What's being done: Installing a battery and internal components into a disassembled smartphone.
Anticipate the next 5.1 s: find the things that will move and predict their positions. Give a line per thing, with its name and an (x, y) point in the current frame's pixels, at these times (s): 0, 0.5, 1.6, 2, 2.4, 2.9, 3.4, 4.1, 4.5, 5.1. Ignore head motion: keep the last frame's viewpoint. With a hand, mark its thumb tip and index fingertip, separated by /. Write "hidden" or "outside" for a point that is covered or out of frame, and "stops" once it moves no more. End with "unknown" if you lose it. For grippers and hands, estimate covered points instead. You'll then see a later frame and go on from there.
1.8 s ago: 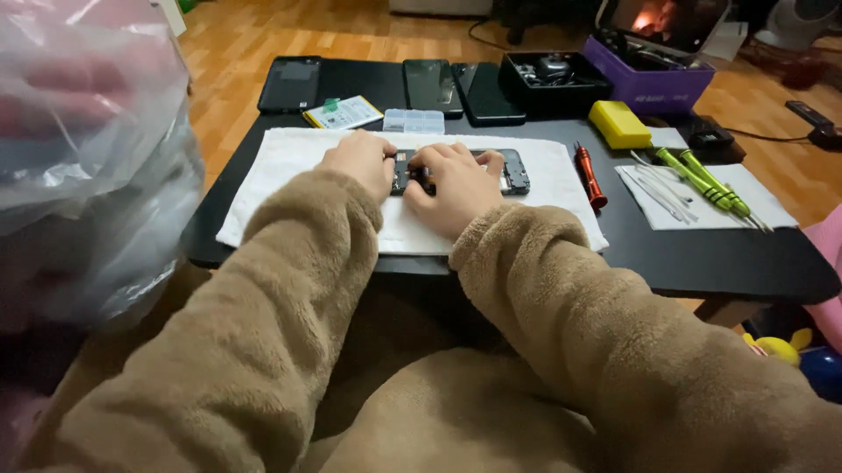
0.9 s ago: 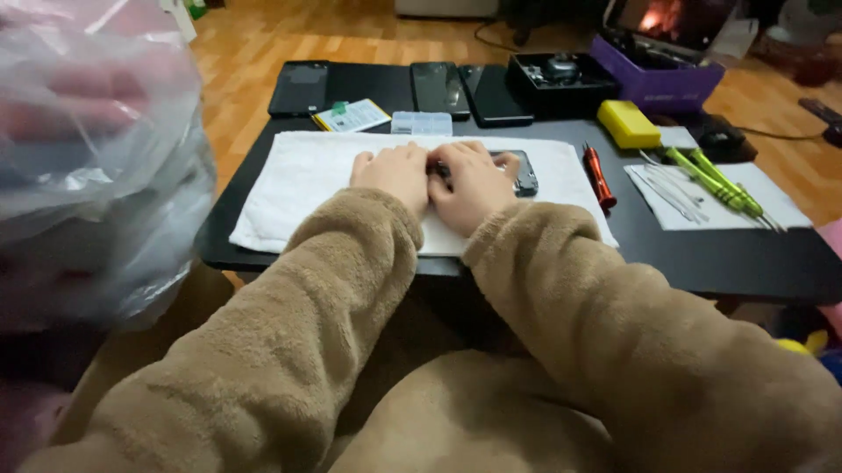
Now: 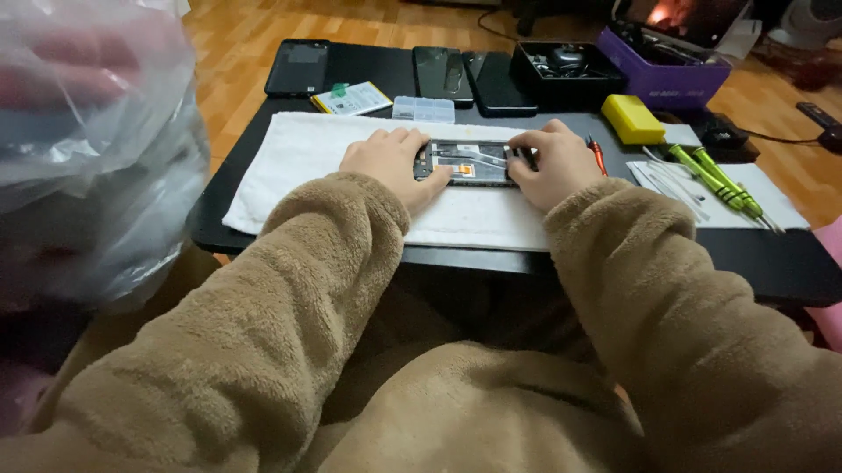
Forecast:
white phone battery with yellow edge: (351, 100) (351, 100) (351, 100) (351, 100) (357, 99) (358, 101) (357, 99) (353, 86) (431, 71) (479, 121)
black motherboard cover plate: (421, 162) (414, 153) (336, 160) (336, 160) (336, 160) (336, 160) (336, 160) (336, 160) hidden hidden
left hand: (449, 160)/(427, 144) (424, 158)/(426, 143) (328, 120)/(328, 106) (329, 108)/(338, 106) (333, 110)/(327, 111) (324, 110)/(319, 114) (332, 114)/(333, 111) (321, 81)/(322, 86) (395, 55)/(393, 53) (430, 86)/(425, 92)
right hand: (512, 160)/(508, 145) (453, 161)/(444, 148) (461, 155)/(449, 157) (459, 156)/(448, 161) (458, 154)/(446, 164) (458, 159)/(448, 163) (458, 157)/(449, 164) (466, 151)/(450, 155) (495, 106)/(517, 78) (513, 107)/(504, 99)

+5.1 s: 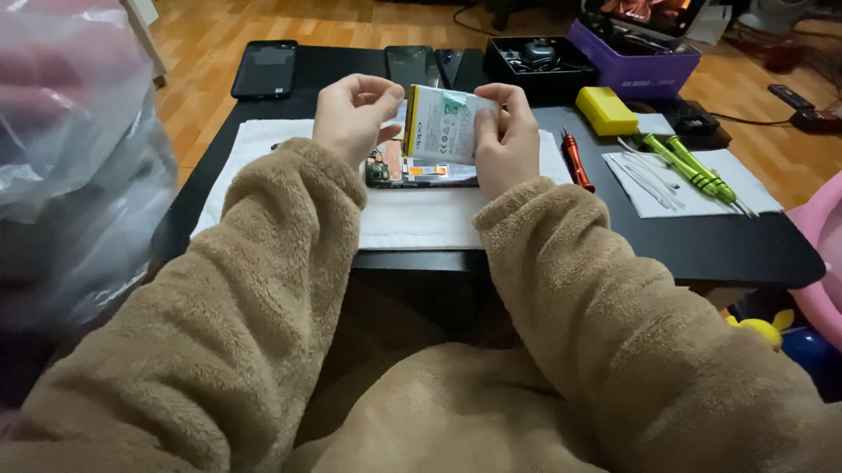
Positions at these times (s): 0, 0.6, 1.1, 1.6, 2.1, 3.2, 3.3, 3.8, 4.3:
white phone battery with yellow edge: (450, 125) (446, 128) (443, 133) (443, 134) (443, 136) stops
left hand: (399, 91)/(395, 97) (398, 93)/(399, 92) (396, 93)/(393, 97) (398, 97)/(398, 98) (395, 104)/(399, 98) (400, 113)/(405, 111) (402, 114)/(407, 111) (405, 118)/(409, 113) (396, 113)/(407, 116)
right hand: (484, 109)/(475, 100) (475, 111)/(472, 106) (472, 114)/(469, 109) (471, 115)/(467, 110) stops

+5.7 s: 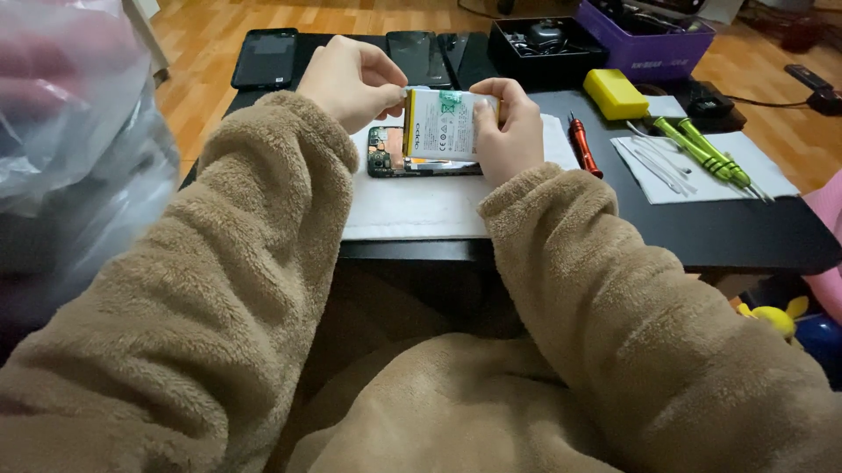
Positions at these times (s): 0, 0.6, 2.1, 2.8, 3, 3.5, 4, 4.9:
white phone battery with yellow edge: (451, 125) (450, 123) (460, 124) (479, 114) (482, 115) (481, 113) (477, 116) (468, 124)
left hand: (401, 93)/(403, 92) (405, 87)/(411, 91) (415, 91)/(419, 89) (447, 75)/(457, 67) (447, 76)/(457, 67) (444, 76)/(452, 65) (432, 81)/(440, 74) (425, 92)/(426, 88)
right hand: (481, 101)/(472, 96) (479, 99)/(471, 93) (495, 95)/(479, 93) (508, 87)/(487, 90) (509, 87)/(488, 89) (511, 88)/(491, 89) (508, 84)/(488, 89) (507, 84)/(484, 93)

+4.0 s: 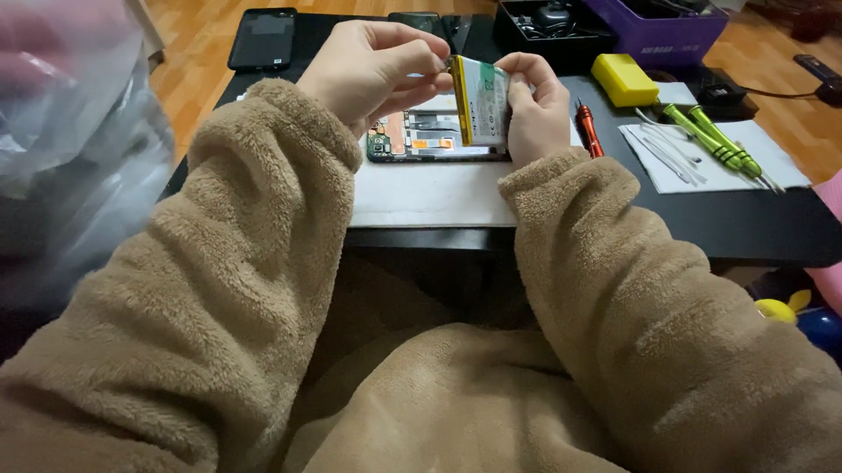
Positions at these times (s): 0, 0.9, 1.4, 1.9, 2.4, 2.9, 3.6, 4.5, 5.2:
white phone battery with yellow edge: (483, 102) (473, 111) (472, 113) (471, 115) (464, 123) (459, 133) (464, 128) (465, 125) (451, 115)
left hand: (437, 64)/(446, 57) (430, 76)/(431, 72) (426, 78)/(429, 75) (428, 81)/(430, 80) (415, 98)/(412, 92) (412, 118)/(408, 102) (419, 108)/(415, 99) (416, 98)/(409, 89) (401, 99)/(403, 97)
right hand: (516, 70)/(494, 75) (514, 70)/(490, 79) (514, 69)/(490, 79) (512, 72)/(487, 80) (508, 74)/(483, 84) (501, 87)/(476, 92) (508, 85)/(485, 93) (512, 87)/(486, 94) (487, 79)/(468, 82)

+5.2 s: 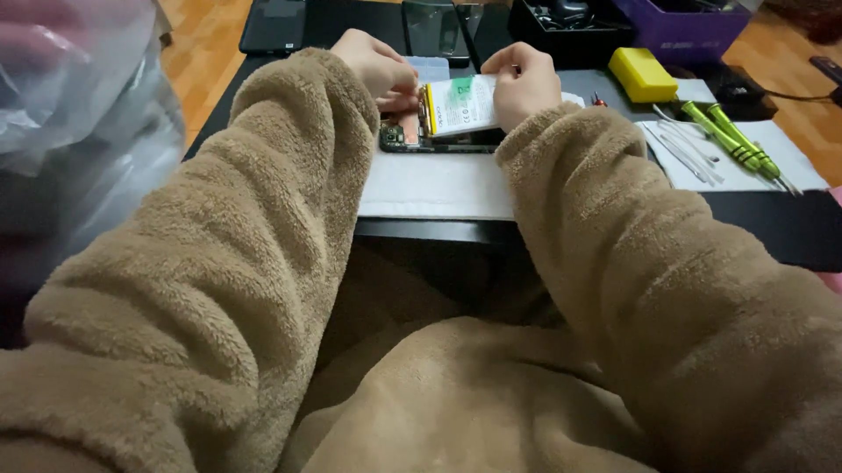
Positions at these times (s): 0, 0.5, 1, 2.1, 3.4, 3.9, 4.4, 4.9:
white phone battery with yellow edge: (464, 105) (462, 113) (463, 112) (452, 121) stops
left hand: (415, 88)/(417, 86) (390, 90)/(410, 101) (413, 120)/(420, 115) (412, 122)/(397, 124) (410, 118)/(417, 109) (405, 122)/(411, 121) (407, 117)/(409, 119) (408, 119)/(416, 106)
right hand: (503, 70)/(483, 72) (505, 75)/(476, 83) (502, 74)/(474, 81) (453, 106)/(456, 98) (431, 141)/(440, 79) (428, 146)/(439, 97) (434, 132)/(440, 100) (435, 133)/(444, 103)

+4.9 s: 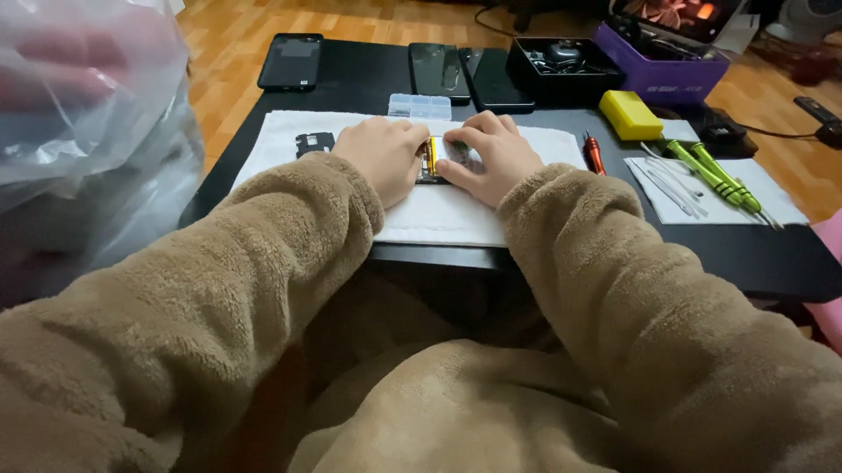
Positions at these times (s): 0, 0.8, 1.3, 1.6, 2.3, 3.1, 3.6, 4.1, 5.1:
left hand: (413, 152)/(421, 140) (413, 153)/(417, 146) (431, 138)/(423, 145) (431, 144)/(426, 144) stops
right hand: (439, 166)/(447, 139) (437, 162)/(450, 137) (468, 148)/(464, 139) stops

